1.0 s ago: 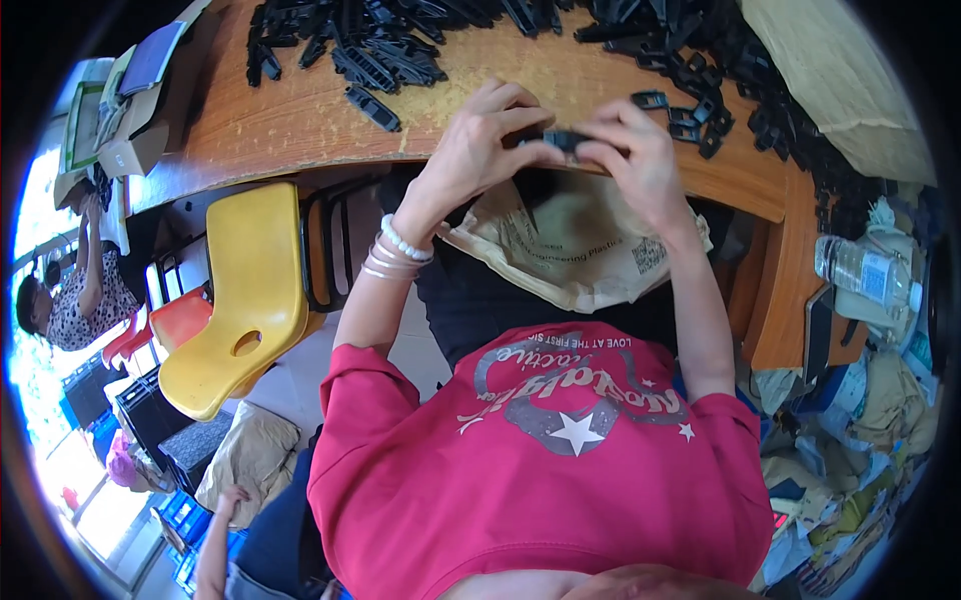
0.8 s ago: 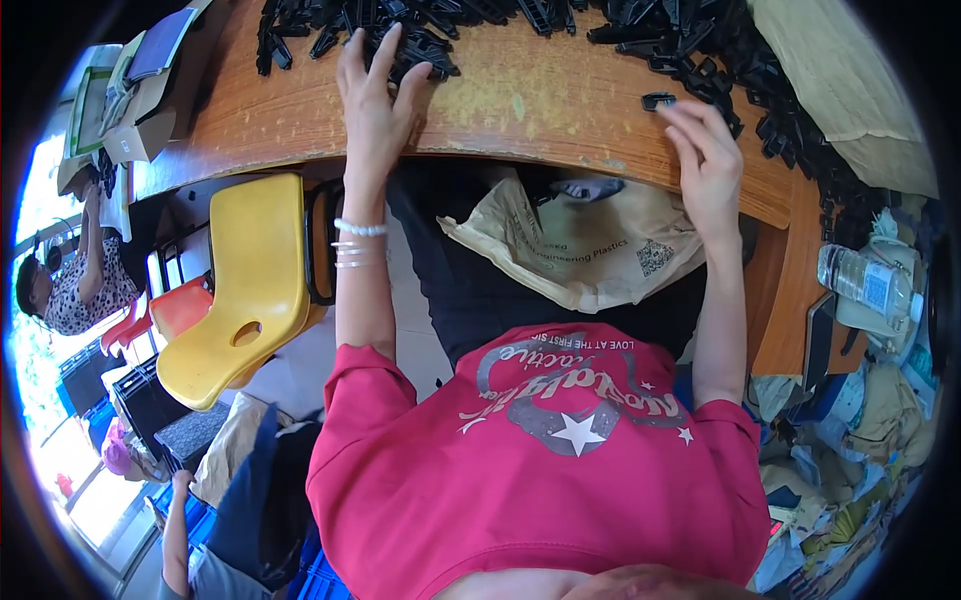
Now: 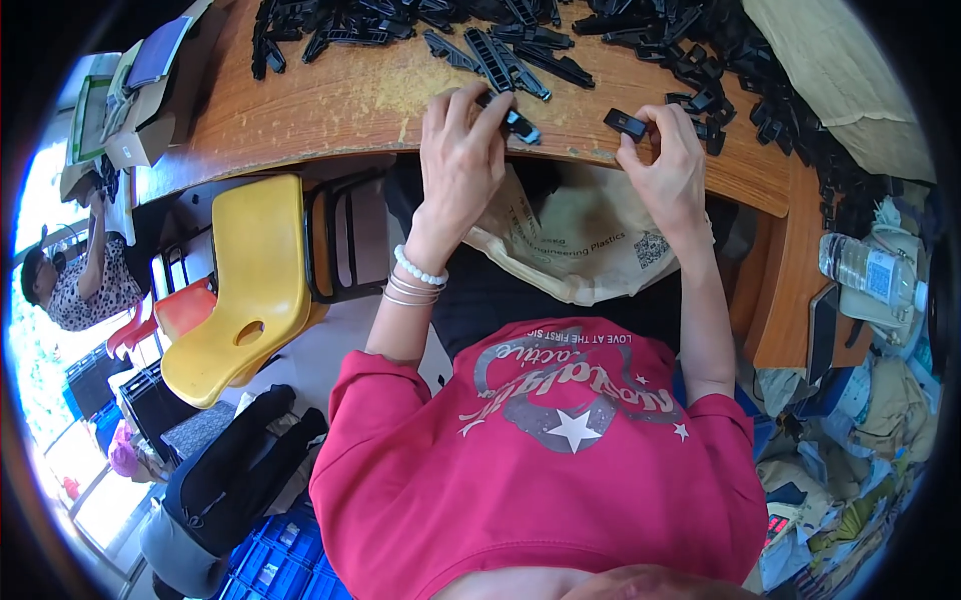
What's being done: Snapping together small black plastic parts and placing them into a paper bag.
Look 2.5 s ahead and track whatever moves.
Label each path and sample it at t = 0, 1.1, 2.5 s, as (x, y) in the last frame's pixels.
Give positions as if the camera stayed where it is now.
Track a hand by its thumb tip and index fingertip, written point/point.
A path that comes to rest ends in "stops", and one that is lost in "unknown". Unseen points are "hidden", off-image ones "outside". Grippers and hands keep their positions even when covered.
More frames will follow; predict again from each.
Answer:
long black plastic part: (515, 123) (553, 138) hidden
small black plastic cap: (625, 124) (596, 141) hidden
long black plastic part: (488, 58) (488, 58) (587, 126)
left hand: (492, 128)/(509, 91) (530, 149)/(534, 125) (566, 135)/(565, 111)
right hand: (625, 135)/(637, 117) (605, 153)/(600, 130) (696, 134)/(686, 115)

